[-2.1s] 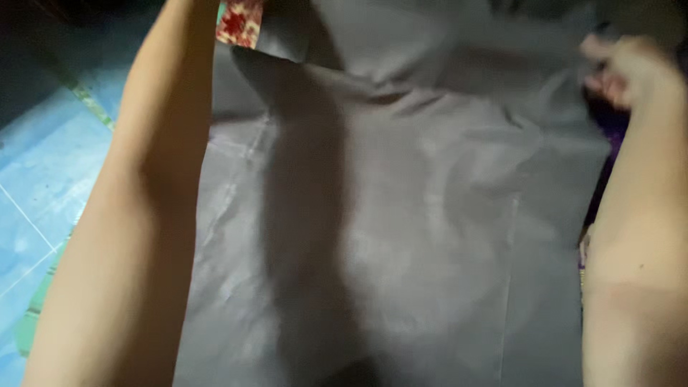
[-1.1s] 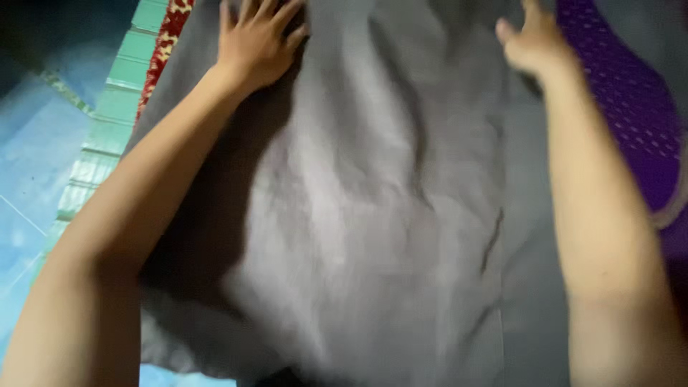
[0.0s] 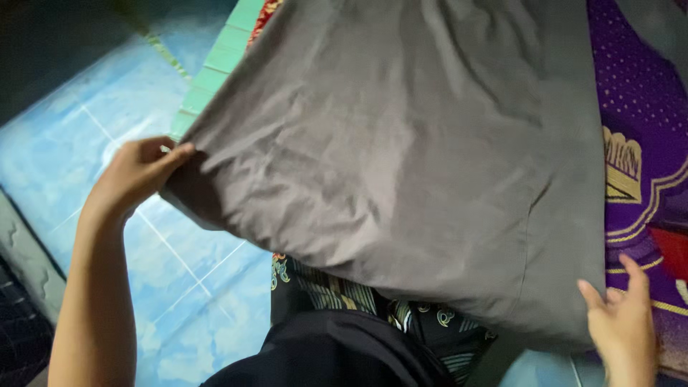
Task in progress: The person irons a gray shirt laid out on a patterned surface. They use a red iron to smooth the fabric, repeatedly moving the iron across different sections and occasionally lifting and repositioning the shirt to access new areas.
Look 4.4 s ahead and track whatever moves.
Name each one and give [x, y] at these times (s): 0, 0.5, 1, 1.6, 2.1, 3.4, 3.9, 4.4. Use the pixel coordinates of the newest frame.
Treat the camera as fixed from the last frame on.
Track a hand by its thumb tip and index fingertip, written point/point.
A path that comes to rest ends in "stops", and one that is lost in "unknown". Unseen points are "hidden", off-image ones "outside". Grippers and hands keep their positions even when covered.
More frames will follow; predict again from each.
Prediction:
gray shirt: [425, 129] [384, 146] [378, 146] [388, 143] [407, 161] [375, 107] stops
red iron: [672, 245] [672, 245] [672, 245] [672, 245] [672, 245] [672, 245] [672, 245] outside
left hand: [192, 151]/[180, 165] [196, 190]/[200, 178] [196, 215]/[195, 197] [214, 202]/[207, 197] [179, 240]/[192, 242] [322, 38]/[316, 9] [341, 99]/[349, 70] [411, 196]/[422, 155]
right hand: [582, 279]/[628, 255] [578, 277]/[602, 268] [355, 293]/[361, 254] [381, 287]/[372, 265] [576, 316]/[618, 307] [528, 80]/[551, 58] [522, 222]/[549, 203] outside

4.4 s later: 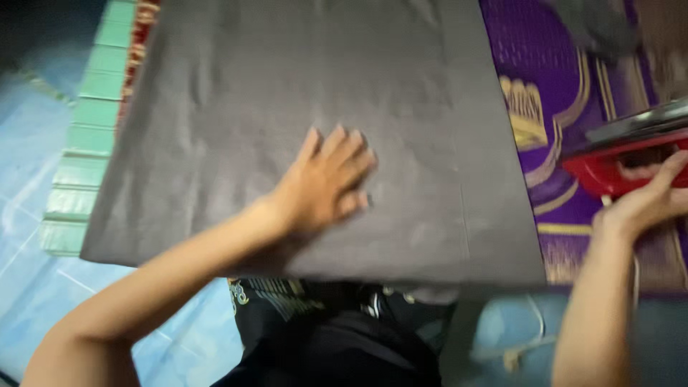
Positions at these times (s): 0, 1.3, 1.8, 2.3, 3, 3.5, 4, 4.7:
red iron: [634, 156] [329, 44] [327, 159] [334, 101] [298, 14] [287, 106] [288, 214] [281, 168]
left hand: [364, 201]/[368, 157] [209, 61]/[202, 28] [199, 58]/[191, 29] [192, 51]/[178, 18] [187, 40]/[167, 8] unknown
right hand: [671, 156]/[670, 160] [295, 11]/outside [311, 157]/[341, 138] [304, 79]/[342, 60] outside [261, 88]/[294, 67] [269, 221]/[305, 199] [252, 151]/[290, 129]

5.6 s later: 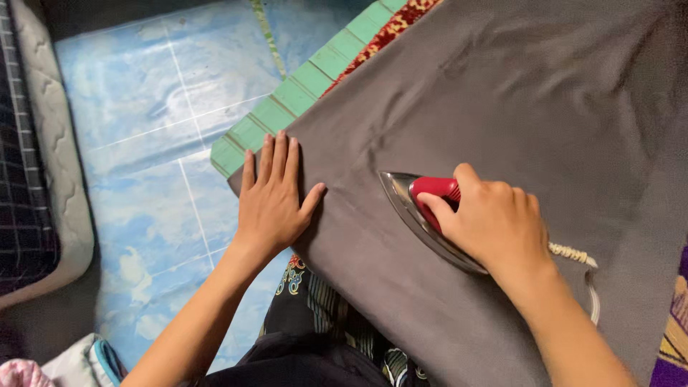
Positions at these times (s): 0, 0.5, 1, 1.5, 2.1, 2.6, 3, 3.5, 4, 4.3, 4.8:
red iron: [435, 213] [469, 162] [498, 261] [602, 258] [559, 248] [571, 263] [611, 181] [594, 354] outside outside outside
left hand: [320, 186]/[295, 138] [385, 190]/[381, 144] [407, 179]/[416, 139] [473, 190]/[488, 140] [475, 187]/[483, 137] [477, 193]/[502, 152] [479, 190]/[499, 150] [477, 204]/[496, 160] [557, 371]/[605, 333] outside [557, 312]/[597, 281]
right hand: [423, 194]/[465, 193] [455, 128]/[500, 126] [490, 251]/[536, 256] [604, 217]/[665, 228] [556, 219]/[611, 230] [568, 239]/[621, 264] [617, 131]/[677, 133] [598, 322]/[648, 355] outside outside outside

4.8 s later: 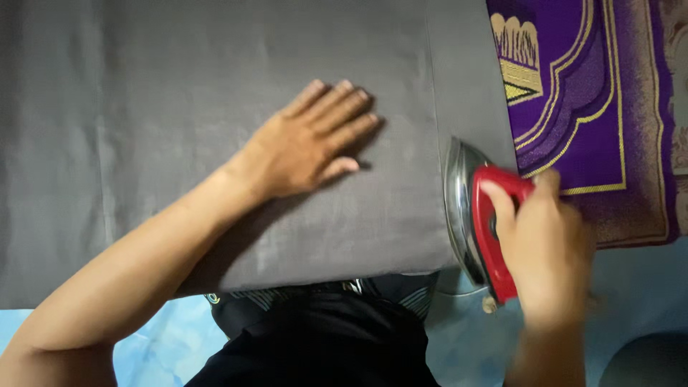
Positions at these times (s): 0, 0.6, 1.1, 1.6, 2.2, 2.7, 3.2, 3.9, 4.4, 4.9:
red iron: [489, 220] [473, 91] [320, 140] [158, 92] [45, 111] [58, 128] [62, 136] [66, 128] [47, 103] hidden
left hand: [361, 172]/[377, 118] [324, 151]/[327, 96] [30, 177]/outside outside outside [18, 216]/outside [30, 197]/outside [24, 195]/outside [34, 198]/outside [17, 209]/outside
right hand: [487, 179]/[536, 192] [461, 43]/[520, 30] [288, 119]/[328, 87] [92, 75]/[127, 27] outside outside outside outside outside unknown

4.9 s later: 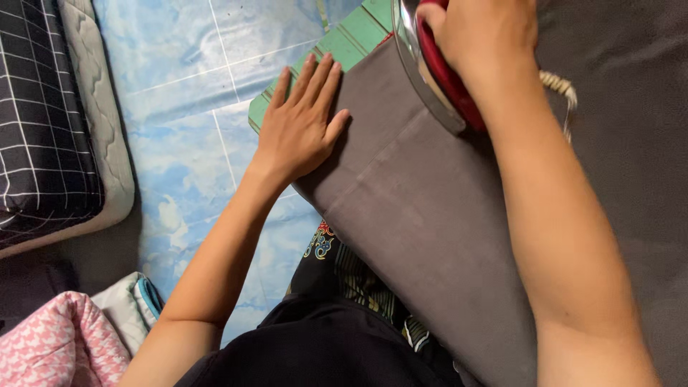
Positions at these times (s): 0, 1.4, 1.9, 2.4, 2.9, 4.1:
gray shirt: [484, 183] [524, 120] [565, 106] [539, 127] [521, 136] [521, 136]
red iron: hidden [398, 139] [430, 89] [423, 153] [461, 86] [590, 176]
left hand: [346, 111]/[335, 62] [293, 117]/[291, 142] [294, 118]/[292, 140] [296, 124]/[292, 143] [401, 108]/[398, 79] [503, 154]/[513, 97]

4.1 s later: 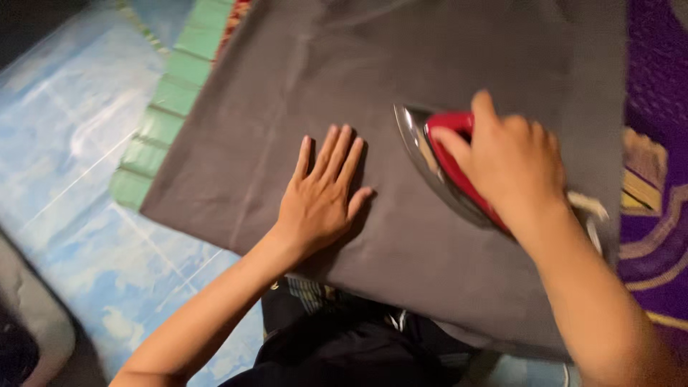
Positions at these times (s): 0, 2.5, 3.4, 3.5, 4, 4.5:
red iron: [451, 161] [555, 254] [494, 191] [487, 166] [450, 174] [555, 178]
left hand: [362, 186]/[347, 134] [426, 144]/[424, 101] [336, 101]/[329, 58] [328, 89]/[320, 49] [317, 80]/[317, 46] [339, 98]/[342, 58]

